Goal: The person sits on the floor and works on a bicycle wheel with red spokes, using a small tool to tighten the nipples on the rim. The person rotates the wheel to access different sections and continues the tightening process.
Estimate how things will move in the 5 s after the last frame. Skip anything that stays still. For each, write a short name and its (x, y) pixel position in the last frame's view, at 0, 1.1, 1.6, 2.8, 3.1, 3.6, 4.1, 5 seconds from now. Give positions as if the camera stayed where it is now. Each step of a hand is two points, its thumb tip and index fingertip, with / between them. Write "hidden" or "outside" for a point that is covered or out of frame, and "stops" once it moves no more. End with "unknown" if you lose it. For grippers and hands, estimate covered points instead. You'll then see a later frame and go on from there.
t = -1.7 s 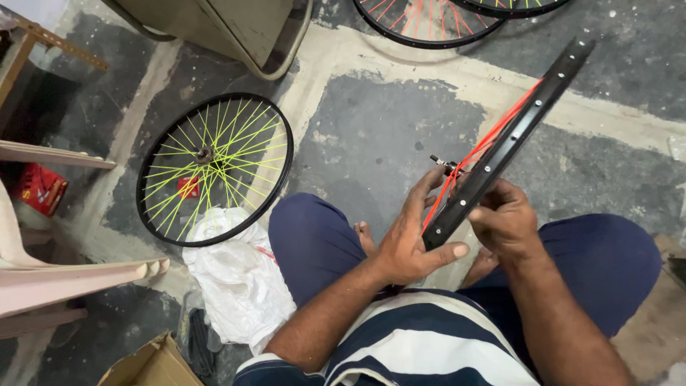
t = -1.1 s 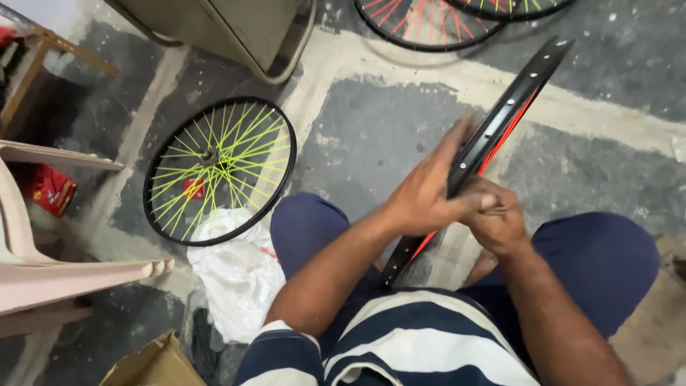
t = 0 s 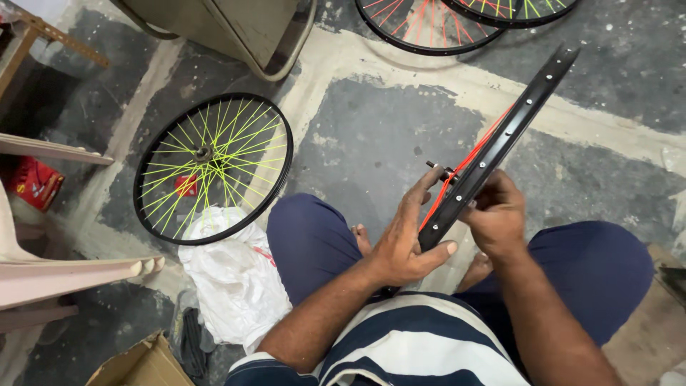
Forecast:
black bicycle wheel with red spokes: (480, 167) (481, 168) (475, 169) (481, 167) (482, 167) (481, 168) (467, 177) (473, 164)
left hand: (450, 248)/(428, 171) (451, 250)/(428, 172) (448, 248)/(423, 169) (451, 249)/(426, 170) (451, 249)/(428, 169) (451, 250)/(427, 170) (474, 185)/(465, 106) (437, 245)/(420, 167)
right hand: (451, 205)/(464, 193) (452, 205)/(461, 175) (458, 221)/(462, 184) (462, 209)/(469, 189) (470, 217)/(478, 192) (475, 215)/(471, 186) (470, 201)/(477, 185) (442, 213)/(445, 189)

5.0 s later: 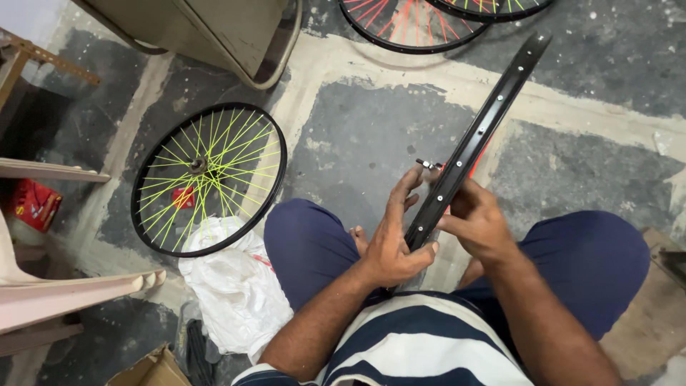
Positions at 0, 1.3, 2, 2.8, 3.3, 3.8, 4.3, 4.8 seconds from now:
black bicycle wheel with red spokes: (463, 164) (469, 170) (470, 166) (470, 164) (466, 168) (475, 175) (466, 177) (461, 178)
left hand: (432, 246)/(410, 170) (437, 252)/(417, 173) (437, 250)/(419, 171) (439, 248)/(418, 167) (438, 249)/(414, 170) (473, 227)/(449, 144) (449, 238)/(445, 172) (446, 242)/(415, 166)
right hand: (435, 214)/(437, 189) (435, 210)/(439, 184) (442, 212)/(447, 183) (435, 209)/(441, 185) (452, 220)/(450, 183) (471, 209)/(457, 194) (464, 208)/(467, 194) (430, 204)/(440, 177)

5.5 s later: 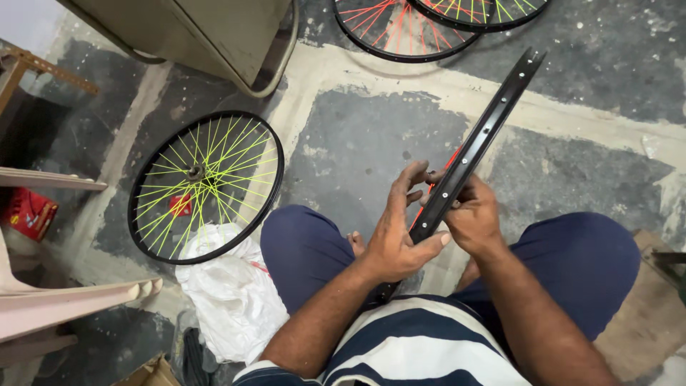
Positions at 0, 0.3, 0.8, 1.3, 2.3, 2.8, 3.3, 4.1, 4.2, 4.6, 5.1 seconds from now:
black bicycle wheel with red spokes: (458, 177) (457, 178) (458, 177) (462, 176) (461, 174) (459, 173) (457, 183) (451, 164) (449, 163) (451, 174) (450, 174)
small metal spoke wrench: (456, 204) (458, 203) (454, 209) (462, 205) (466, 202) (471, 191) (475, 180) (439, 211) (438, 209) (439, 212) (440, 215)
left hand: (444, 239)/(412, 164) (445, 241)/(413, 165) (443, 241)/(412, 164) (447, 243)/(417, 168) (450, 243)/(419, 167) (443, 240)/(417, 167) (470, 185)/(465, 113) (426, 235)/(411, 183) (427, 234)/(420, 191) (431, 238)/(427, 198) (432, 241)/(428, 202)
right hand: (432, 202)/(439, 172) (434, 204)/(442, 175) (447, 218)/(449, 185) (440, 207)/(451, 195) (449, 209)/(456, 194) (459, 211)/(455, 179) (476, 191)/(477, 178) (439, 219)/(438, 200) (434, 219)/(437, 199) (441, 208)/(437, 197) (425, 214)/(427, 184)

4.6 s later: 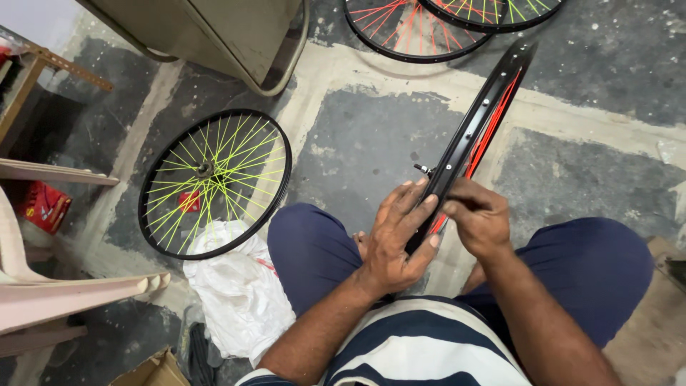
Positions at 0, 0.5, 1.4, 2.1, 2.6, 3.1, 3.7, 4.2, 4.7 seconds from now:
left hand: (435, 237)/(433, 196) (436, 239)/(433, 200) (441, 248)/(434, 211) (443, 246)/(438, 212) stops
right hand: (447, 207)/(444, 195) (431, 211)/(433, 181) (446, 228)/(445, 199) (445, 227)/(444, 198) (451, 220)/(453, 202) (439, 220)/(437, 192) (443, 219)/(446, 189) (452, 229)/(451, 196) (462, 218)/(460, 198)

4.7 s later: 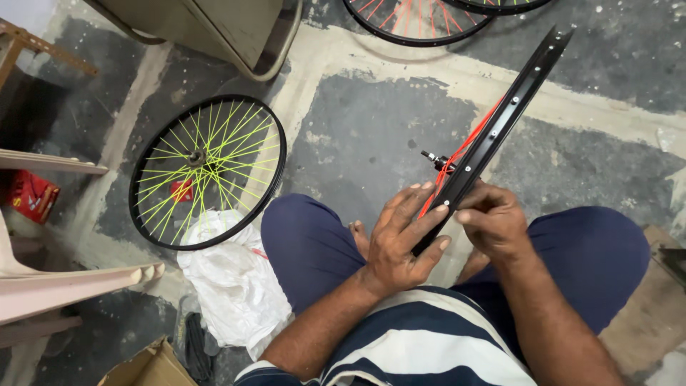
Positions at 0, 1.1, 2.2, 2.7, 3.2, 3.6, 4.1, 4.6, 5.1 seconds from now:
left hand: (446, 240)/(443, 207) (449, 228)/(450, 187) (449, 231)/(445, 195) stops
right hand: (462, 211)/(459, 192) (464, 198)/(458, 184) (440, 205)/(445, 173) (453, 219)/(452, 187) (446, 206)/(452, 191) (440, 203)/(445, 171) (471, 189)/(457, 184) (462, 206)/(461, 186) (437, 201)/(445, 171)

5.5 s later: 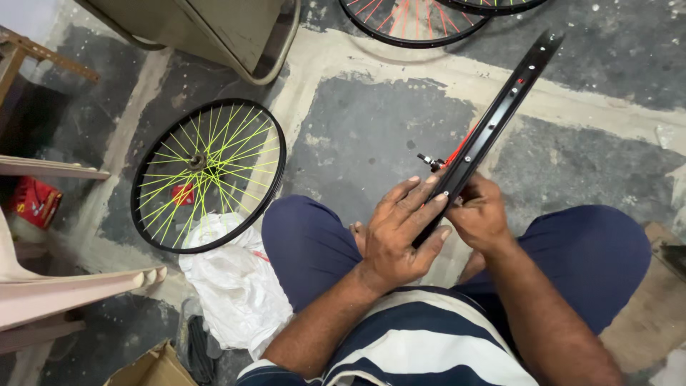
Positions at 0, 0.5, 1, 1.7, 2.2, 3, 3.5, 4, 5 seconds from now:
left hand: (445, 231)/(441, 196) (445, 230)/(441, 197) (447, 232)/(442, 199) (448, 233)/(443, 200) (472, 193)/(455, 136) (442, 229)/(435, 198) stops
right hand: (438, 205)/(442, 174) (458, 215)/(457, 186) (448, 202)/(455, 176) (451, 205)/(457, 188) (460, 201)/(458, 203) (451, 210)/(452, 189) (432, 208)/(434, 178) (449, 220)/(447, 188) (440, 214)/(437, 183)

